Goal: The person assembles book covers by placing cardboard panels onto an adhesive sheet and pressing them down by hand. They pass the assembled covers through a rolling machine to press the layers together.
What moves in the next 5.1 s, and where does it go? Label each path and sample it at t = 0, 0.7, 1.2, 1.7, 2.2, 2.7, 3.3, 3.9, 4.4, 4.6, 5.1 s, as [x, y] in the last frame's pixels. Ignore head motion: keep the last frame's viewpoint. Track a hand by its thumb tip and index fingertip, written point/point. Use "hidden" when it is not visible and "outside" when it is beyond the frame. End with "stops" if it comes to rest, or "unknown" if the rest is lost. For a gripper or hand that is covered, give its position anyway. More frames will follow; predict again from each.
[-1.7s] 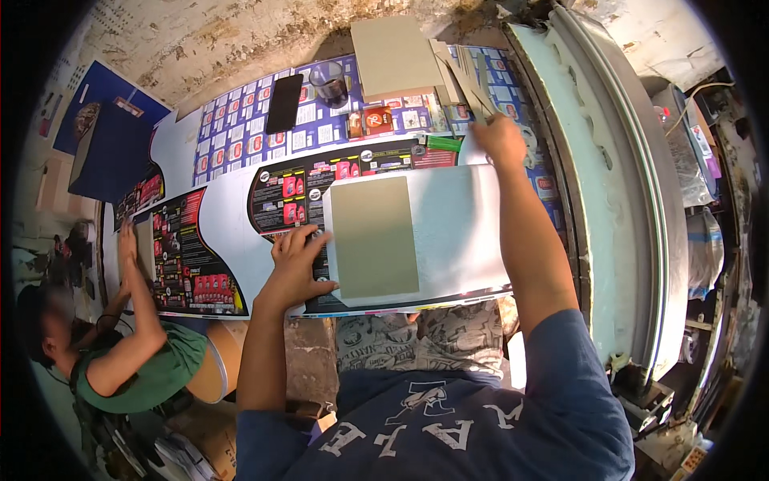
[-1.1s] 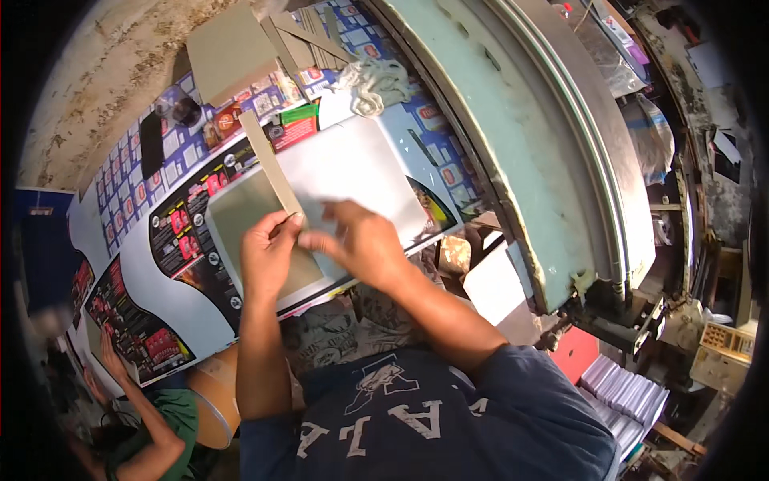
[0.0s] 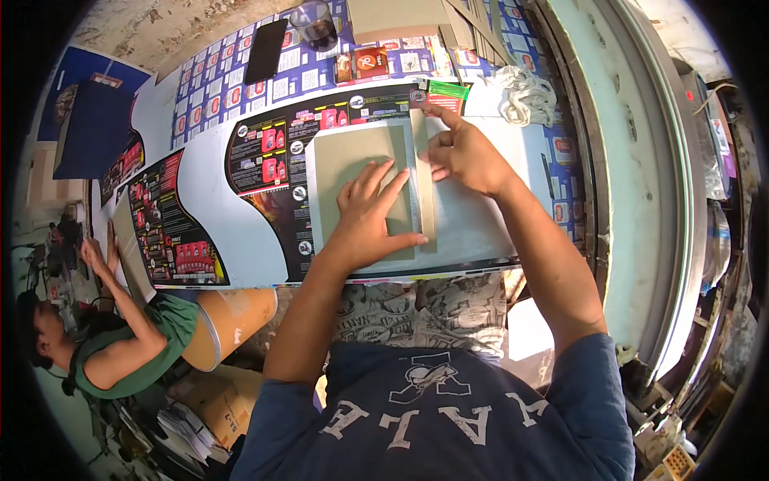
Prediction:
grey cardboard panel: hidden hidden hidden hidden hidden hidden hidden hidden outside [501, 130] [478, 188]
left hand: [421, 241]/[406, 173] [415, 249]/[410, 176] [416, 249]/[413, 180] [419, 248]/[412, 179] [420, 250]/[409, 182] [420, 250]/[410, 184] [414, 248]/[405, 180] [403, 217]/[399, 174] [390, 32]/[398, 23] [455, 177]/[474, 171] [422, 243]/[419, 170]
right hand: [428, 158]/[424, 111] [426, 163]/[424, 119] [426, 167]/[424, 144] [426, 169]/[421, 145] [426, 192]/[422, 153] [430, 209]/[420, 161] [426, 206]/[417, 160] [427, 196]/[424, 162] [497, 210]/[499, 195] [549, 173]/[527, 160] [516, 209]/[516, 192]

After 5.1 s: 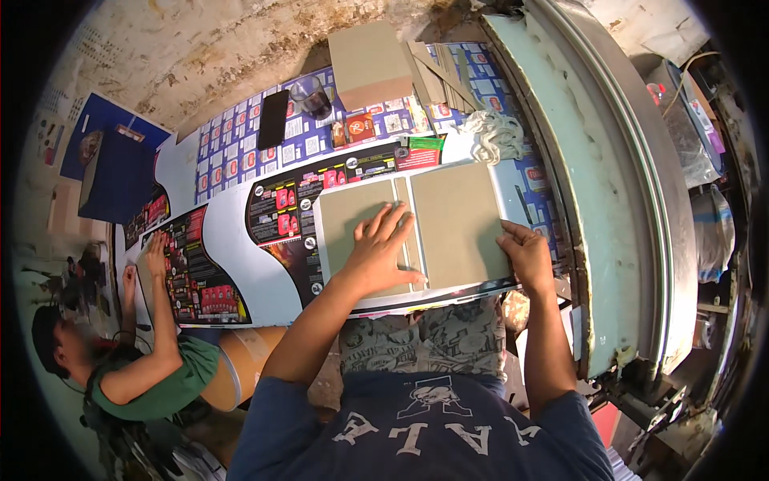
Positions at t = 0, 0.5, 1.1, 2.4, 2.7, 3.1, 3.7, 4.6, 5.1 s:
white-backed cover sheet: [416, 234] [416, 234] [416, 234] [416, 234] [416, 234] [416, 234] [407, 240] [256, 257] [252, 284]
grey cardboard panel: [358, 236] [358, 236] [358, 236] [358, 236] [358, 236] [358, 236] [349, 238] [224, 243] [209, 266]
narrow cardboard spine strip: [408, 234] [408, 234] [408, 234] [408, 234] [408, 234] [408, 234] [397, 235] [241, 251] hidden
grey cardboard panel: [461, 226] [456, 227] [457, 227] [443, 226] [443, 226] [443, 226] [445, 223] [282, 265] [265, 290]
blue cover sheet with white back: hidden hidden hidden hidden hidden hidden hidden [529, 341] [514, 349]
left hand: [418, 280]/[409, 217] [417, 279]/[412, 220] [415, 280]/[411, 219] [410, 279]/[401, 218] [411, 279]/[402, 218] [409, 279]/[400, 217] [406, 268]/[396, 210] [233, 273]/[237, 247] [249, 247]/[244, 221]
right hand: [499, 239]/[500, 224] [498, 239]/[502, 223] [496, 240]/[500, 224] [420, 215]/[417, 185] [420, 216]/[415, 187] [417, 217]/[413, 187] [413, 225]/[418, 194] [516, 357]/[540, 340] [509, 361]/[523, 352]

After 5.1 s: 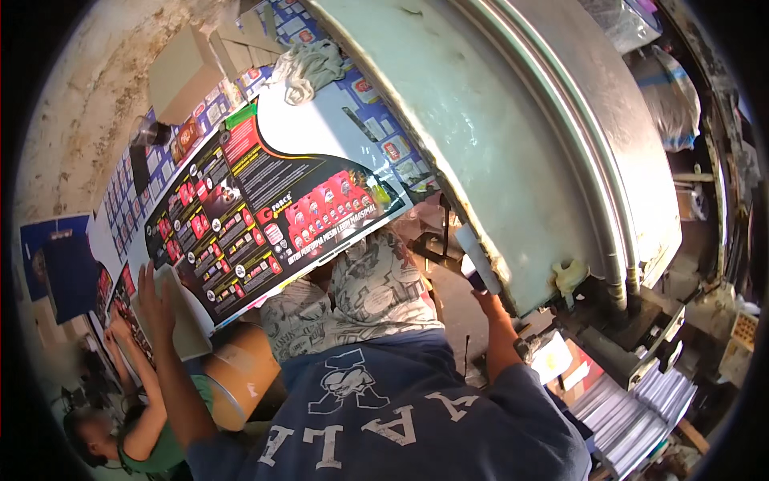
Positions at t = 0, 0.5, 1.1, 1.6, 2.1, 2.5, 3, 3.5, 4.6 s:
white-backed cover sheet: [171, 315] [154, 320] [147, 321] [151, 322] [146, 326] stops
grey cardboard panel: [139, 315] [141, 324] [135, 327] [140, 329] [134, 333] [127, 342] stops
grey cardboard panel: [184, 315] [170, 313] [162, 311] [165, 314] [160, 319] [161, 325] [164, 319] stops
blue cover sheet with white back: [476, 274] [482, 263] [514, 261] [513, 264] [612, 203] hidden [547, 6] [583, 41] [553, 25]
left hand: [162, 283]/[150, 263] [179, 299]/[170, 280] [190, 278]/[184, 263] [190, 303]/[183, 288] [189, 285]/[183, 271] [197, 265]/[190, 250] [203, 285]/[196, 271] [221, 229]/[212, 205] [492, 62]/[485, 72]
right hand: [474, 289]/[487, 275] [479, 287]/[495, 267] [539, 290]/[544, 289] [529, 284]/[534, 281] [665, 270]/[672, 268] unknown

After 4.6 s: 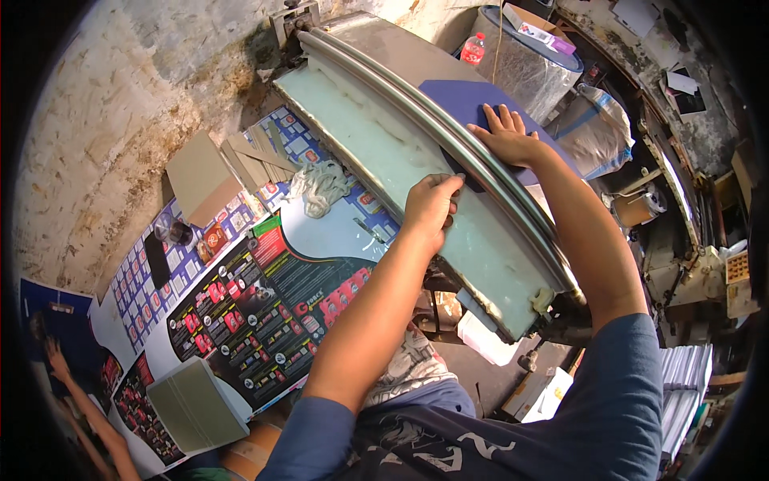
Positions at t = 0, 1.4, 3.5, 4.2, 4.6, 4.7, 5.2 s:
blue cover sheet with white back: [495, 135] [496, 135] [280, 319] [263, 317] stops
grey cardboard panel: hidden hidden hidden [200, 173] [232, 227] [273, 275] [268, 320]
left hand: [459, 173]/[454, 180] [456, 168]/[449, 178] [221, 319]/[217, 320] [213, 209]/[206, 199] [243, 280]/[242, 274] [275, 328]/[276, 323] [261, 367]/[235, 344]

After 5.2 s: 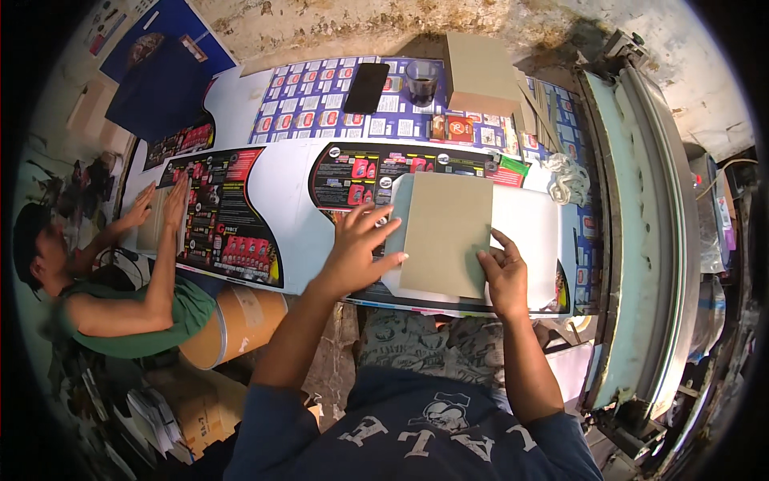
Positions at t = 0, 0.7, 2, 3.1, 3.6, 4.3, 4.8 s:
narrow cardboard spine strip: hidden hidden hidden hidden hidden [534, 101] [488, 203]
left hand: [404, 266]/[399, 226] [388, 269]/[396, 225] [388, 269]/[397, 227] [382, 267]/[393, 225] [382, 266]/[382, 204] [373, 264]/[367, 233] [484, 251]/[483, 249]
right hand: [481, 253]/[489, 232] [471, 254]/[480, 236] [472, 255]/[479, 236] [471, 251]/[478, 236] [520, 161]/[532, 159] [531, 134]/[538, 140] [492, 257]/[505, 241]

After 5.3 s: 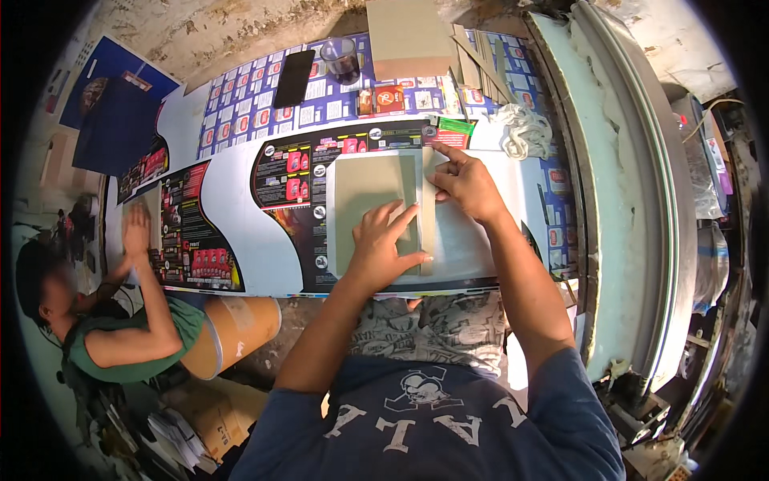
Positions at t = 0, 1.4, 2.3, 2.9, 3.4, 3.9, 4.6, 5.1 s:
narrow cardboard spine strip: [428, 210] [421, 207] [428, 213] [457, 214] stops
grey cardboard panel: hidden hidden hidden hidden [410, 32] [471, 142] [476, 213] [475, 216]
left hand: [427, 259]/[416, 211] [430, 265]/[419, 221] [423, 266]/[417, 219] [423, 242]/[416, 195] [396, 76]/[398, 64] [452, 195]/[460, 190] [426, 258]/[430, 202] unknown
right hand: [431, 178]/[433, 146] [432, 178]/[433, 160] [436, 249]/[427, 191] [435, 241]/[434, 187] [475, 261]/[488, 221] [527, 180]/[515, 167] [513, 229]/[514, 214] [513, 231]/[513, 218]

